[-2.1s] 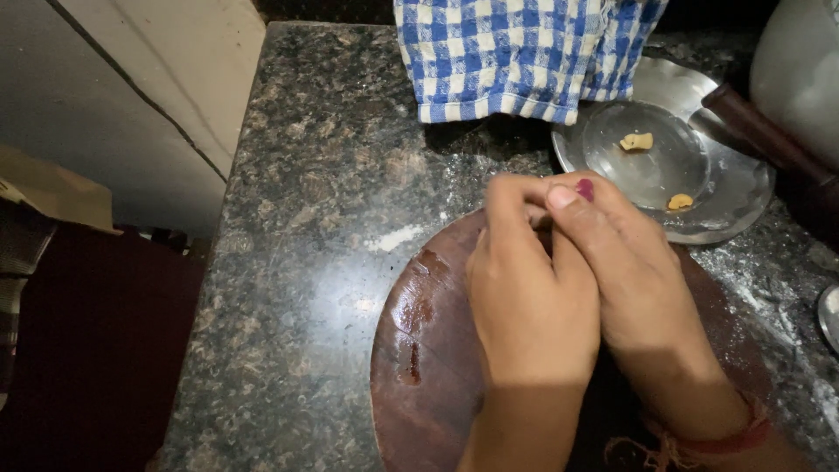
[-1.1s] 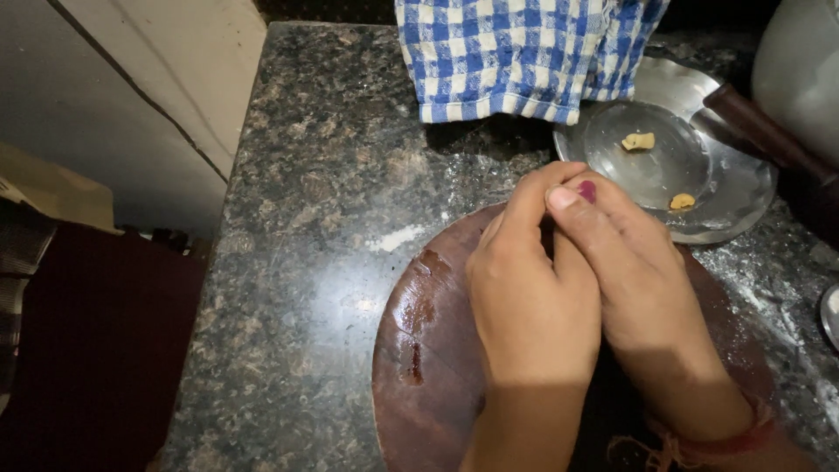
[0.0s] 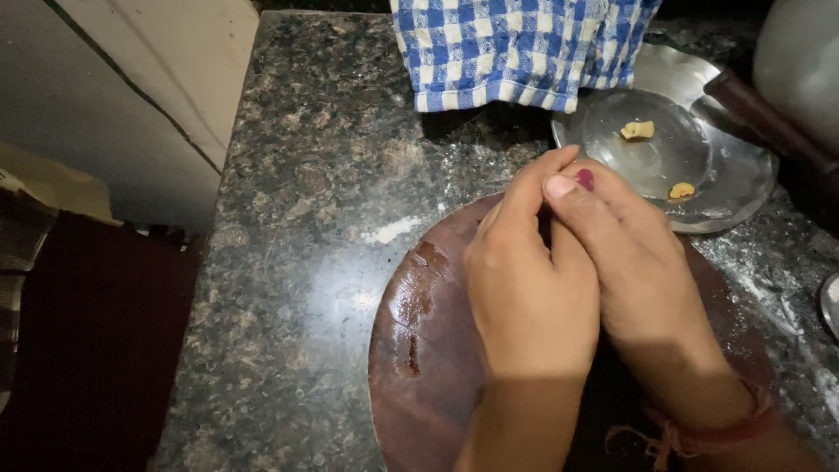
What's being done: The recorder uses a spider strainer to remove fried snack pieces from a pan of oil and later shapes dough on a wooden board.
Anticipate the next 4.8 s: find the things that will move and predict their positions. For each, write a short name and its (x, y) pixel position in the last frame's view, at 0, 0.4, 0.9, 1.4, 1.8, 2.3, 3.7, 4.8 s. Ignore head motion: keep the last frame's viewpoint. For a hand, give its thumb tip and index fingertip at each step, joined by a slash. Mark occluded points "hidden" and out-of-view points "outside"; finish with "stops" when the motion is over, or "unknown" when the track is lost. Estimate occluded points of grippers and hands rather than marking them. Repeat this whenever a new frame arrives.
right hand: (566, 184)/(534, 193) (563, 181)/(532, 188) (565, 180)/(533, 186) (566, 180)/(532, 186) (561, 185)/(533, 193) (570, 188)/(535, 180) (554, 206)/(536, 194) (533, 202)/(528, 194)

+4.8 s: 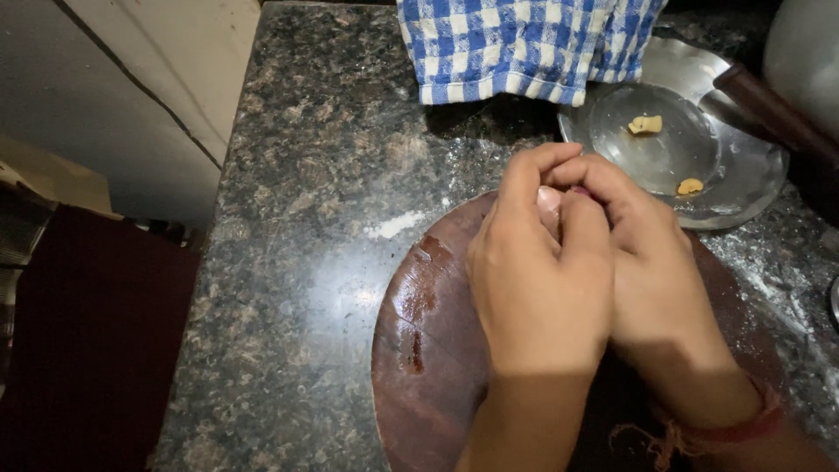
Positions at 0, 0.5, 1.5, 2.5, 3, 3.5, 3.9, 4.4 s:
left hand: (583, 192)/(566, 150) (559, 182)/(565, 150) (554, 174)/(563, 157) (554, 176)/(565, 159) (559, 179)/(563, 157) (553, 185)/(561, 156) (563, 186)/(561, 156) (554, 186)/(564, 156)
right hand: (541, 203)/(535, 196) (543, 214)/(539, 181) (549, 201)/(531, 184) (555, 201)/(534, 189) (550, 205)/(537, 197) (538, 223)/(533, 196) stops

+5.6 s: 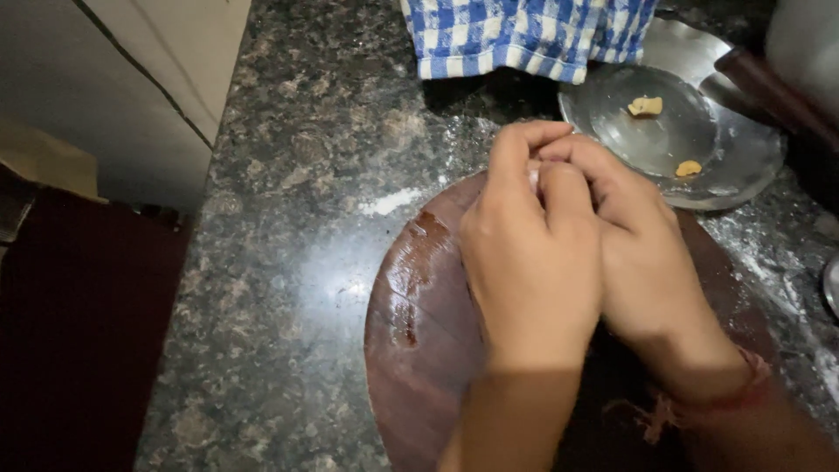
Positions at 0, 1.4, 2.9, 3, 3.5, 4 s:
left hand: (554, 160)/(556, 132) (540, 160)/(542, 140) stops

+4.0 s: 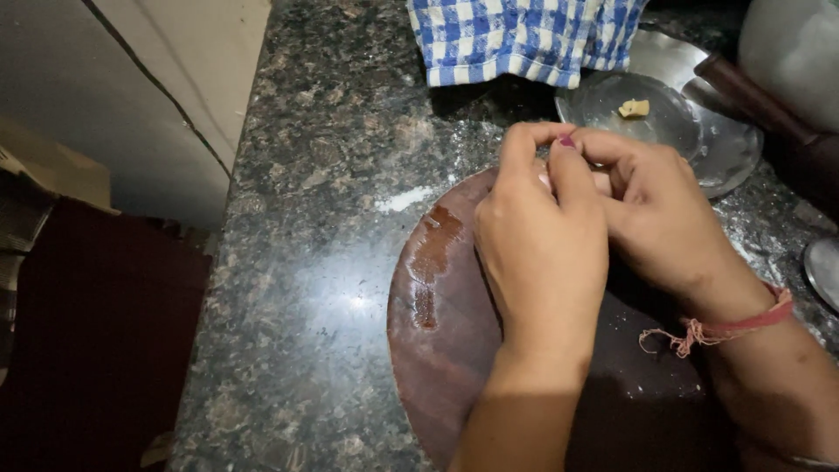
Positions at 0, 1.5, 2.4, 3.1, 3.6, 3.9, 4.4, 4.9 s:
left hand: (566, 142)/(564, 136) (582, 141)/(571, 133) (579, 141)/(570, 136) (578, 153)/(570, 134) stops

